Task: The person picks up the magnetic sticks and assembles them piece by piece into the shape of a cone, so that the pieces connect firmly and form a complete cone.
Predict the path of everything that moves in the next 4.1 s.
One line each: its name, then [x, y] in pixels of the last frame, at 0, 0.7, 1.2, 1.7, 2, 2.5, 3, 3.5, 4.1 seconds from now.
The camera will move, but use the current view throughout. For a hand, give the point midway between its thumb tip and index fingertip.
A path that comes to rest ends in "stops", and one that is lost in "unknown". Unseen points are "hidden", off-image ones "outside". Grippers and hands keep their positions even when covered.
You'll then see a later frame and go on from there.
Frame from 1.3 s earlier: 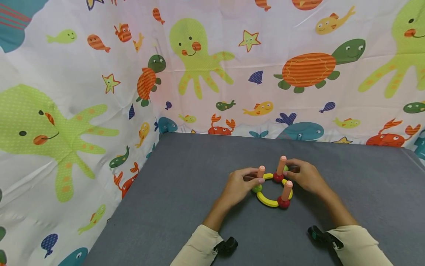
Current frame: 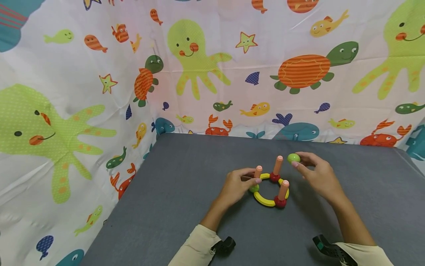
green magnetic ball: [294, 159] [284, 154] [279, 157] [271, 163] stops
peach magnetic stick: [284, 190] [284, 190] [284, 190] [284, 190] [284, 190] [284, 190] [284, 190] [283, 190] [282, 181]
right hand: [294, 157] [284, 153] [280, 156] [273, 162] [271, 163] [278, 162] [287, 180] [282, 191] [280, 185]

